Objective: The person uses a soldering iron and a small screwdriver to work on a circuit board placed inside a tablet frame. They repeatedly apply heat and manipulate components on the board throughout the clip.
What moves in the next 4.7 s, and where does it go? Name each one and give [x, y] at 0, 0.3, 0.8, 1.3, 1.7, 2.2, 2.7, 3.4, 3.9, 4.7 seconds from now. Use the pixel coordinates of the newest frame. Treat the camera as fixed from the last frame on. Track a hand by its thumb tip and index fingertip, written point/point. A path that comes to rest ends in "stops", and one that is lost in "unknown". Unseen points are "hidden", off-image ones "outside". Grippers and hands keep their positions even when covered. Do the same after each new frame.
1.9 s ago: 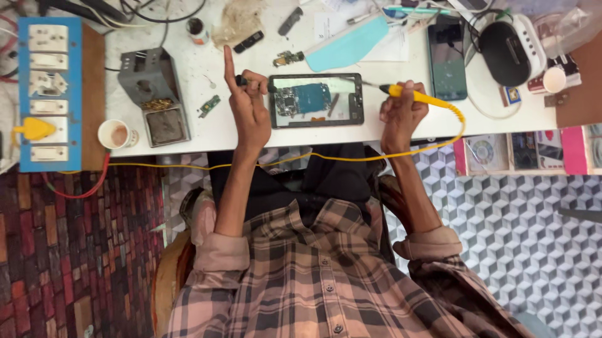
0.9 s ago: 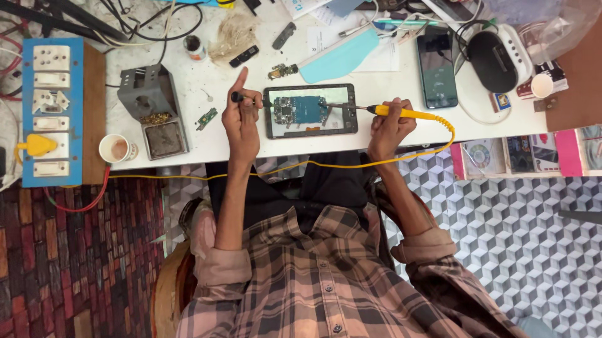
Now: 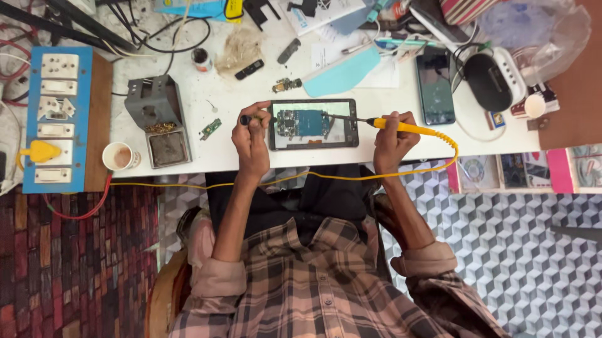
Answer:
yellow soldering iron: [380, 123] [376, 102] [387, 91] [390, 112] [388, 131] [387, 133] [390, 131] [388, 134] [387, 132] [392, 133]
left hand: [254, 117]/[267, 103] [260, 115]/[272, 105] [256, 111]/[268, 109] [251, 113]/[262, 116] [249, 114]/[262, 114] [250, 113]/[264, 114] [250, 117]/[263, 116] [249, 116]/[262, 116] [249, 116]/[263, 118] [249, 120]/[259, 128]
right hand: [395, 112]/[387, 124] [367, 91]/[375, 109] [374, 78]/[381, 98] [407, 100]/[395, 110] [405, 123]/[394, 131] [402, 122]/[391, 131] [407, 122]/[393, 131] [405, 125]/[391, 132] [404, 123]/[390, 129] [409, 127]/[396, 132]

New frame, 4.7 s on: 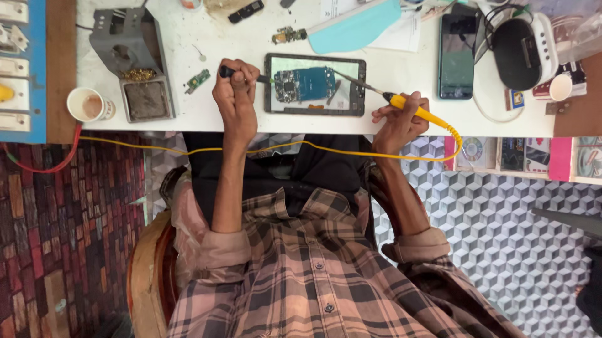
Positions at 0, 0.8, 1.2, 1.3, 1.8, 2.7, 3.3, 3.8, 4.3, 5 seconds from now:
yellow soldering iron: [398, 100] [383, 115] [374, 123] [374, 124] [371, 125] [365, 105] [423, 109] [396, 143] [421, 137] [406, 114]
small black and green screwdriver: [244, 76] [245, 73] [242, 75] [243, 75] [271, 87] [272, 87] [269, 91] [291, 61] [306, 61] [256, 67]
blue circuit board: [304, 84] [304, 84] [304, 84] [304, 84] [304, 87] [303, 83] [306, 87] [309, 93] [316, 92] [306, 91]
left hand: [235, 71]/[247, 83] [236, 71]/[249, 79] [242, 74]/[255, 56] [239, 72]/[253, 52] [270, 82]/[283, 75] [268, 80]/[281, 87] [265, 92]/[280, 96] [292, 60]/[302, 65] [305, 55]/[316, 63] [246, 66]/[267, 64]
right hand: [419, 94]/[403, 99] [390, 116]/[391, 111] [384, 123]/[380, 120] [386, 124]/[381, 123] [370, 117]/[374, 130] [369, 91]/[368, 113] [425, 103]/[427, 120] [386, 144]/[413, 148] [417, 140]/[429, 140] [407, 121]/[416, 114]

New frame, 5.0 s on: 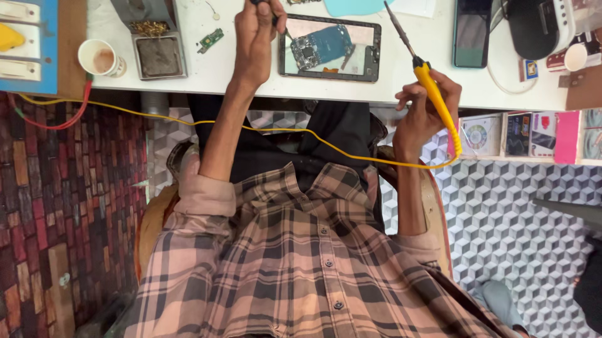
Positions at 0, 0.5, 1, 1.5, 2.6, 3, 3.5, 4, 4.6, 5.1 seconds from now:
yellow soldering iron: [422, 73] [427, 65] [427, 64] [417, 68] [420, 68] [420, 70] [420, 65] [399, 51] [420, 49] [422, 75]
small black and green screwdriver: [271, 13] [272, 14] [263, 16] [259, 11] stops
left hand: [261, 9]/[282, 14] [270, 17]/[286, 24] [257, 19]/[275, 19] [255, 9]/[272, 13] stops
right hand: [423, 80]/[433, 74] [451, 67]/[434, 64] [458, 54]/[433, 65] [446, 54]/[428, 66] [449, 54]/[430, 66] [447, 56]/[430, 68] [447, 49]/[430, 67] [414, 23]/[414, 61] [451, 32]/[430, 47] [451, 63]/[430, 72]

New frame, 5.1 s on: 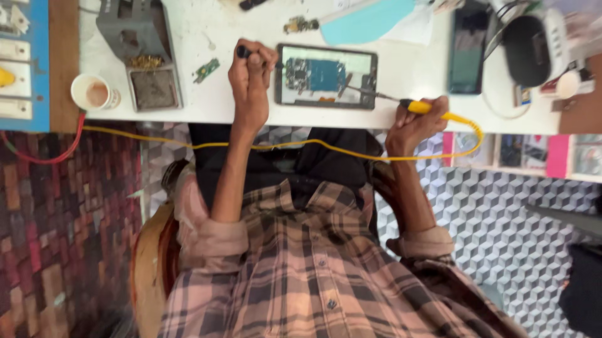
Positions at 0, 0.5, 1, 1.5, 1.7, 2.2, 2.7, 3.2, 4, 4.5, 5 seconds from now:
yellow soldering iron: [418, 107] [415, 106] [410, 105] [405, 102] [401, 95] [400, 84] [424, 99] [424, 83] [422, 83] stops
left hand: [252, 57]/[268, 60] [252, 55]/[267, 59] [252, 56]/[267, 61] [251, 51]/[264, 60] [250, 51]/[262, 59] [253, 46]/[266, 54] [250, 46]/[261, 55] [249, 45]/[262, 53] [253, 39]/[262, 46] [255, 43]/[264, 51] [261, 39]/[269, 49]
right hand: [446, 98]/[426, 104] [445, 98]/[423, 104] [438, 98]/[417, 104] [431, 93]/[416, 105] [422, 79]/[415, 99] [389, 57]/[398, 88] [423, 100]/[429, 95] [423, 89]/[433, 80] [420, 87]/[429, 74] [420, 87]/[428, 76] [417, 90]/[425, 80]

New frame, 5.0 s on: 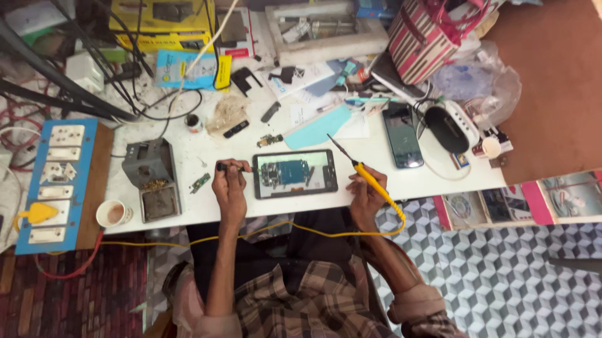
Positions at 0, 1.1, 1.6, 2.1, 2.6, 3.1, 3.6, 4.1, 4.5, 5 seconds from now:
yellow soldering iron: [362, 171] [375, 169] [375, 170] [372, 168] [370, 171] [368, 173] [367, 174] [365, 170] stops
right hand: [361, 176]/[366, 167] [389, 168]/[375, 164] [391, 167]/[375, 167] [387, 164]/[371, 167] [384, 165]/[369, 168] [381, 166]/[369, 171] [380, 166]/[368, 170] [378, 164]/[367, 168] stops

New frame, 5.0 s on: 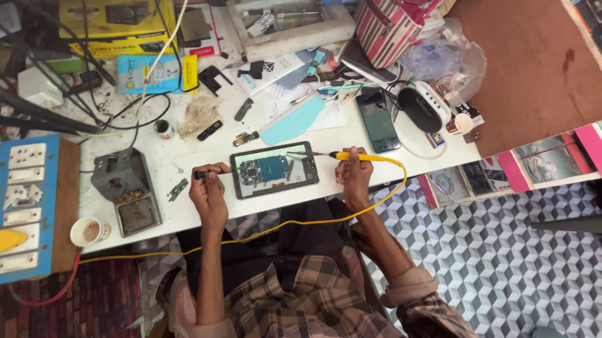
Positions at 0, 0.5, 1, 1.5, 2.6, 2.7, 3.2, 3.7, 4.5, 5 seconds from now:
yellow soldering iron: [343, 156] [343, 157] [343, 157] [342, 157] [347, 159] [351, 162] [353, 164] [345, 162] [342, 170] [335, 168]
left hand: [210, 170]/[218, 173] [212, 171]/[218, 172] [213, 173]/[220, 173] [213, 173]/[219, 174] [213, 175]/[217, 176] [210, 177]/[216, 177] [200, 178]/[210, 177] [206, 182]/[216, 179] stops
right hand: [354, 148]/[344, 153] [354, 150]/[344, 154] [354, 150]/[344, 155] [353, 150]/[343, 155] [360, 153]/[346, 157] [367, 154]/[352, 160] [366, 155]/[355, 161] [359, 157]/[347, 159] [355, 162]/[344, 167] [345, 158]/[339, 165]

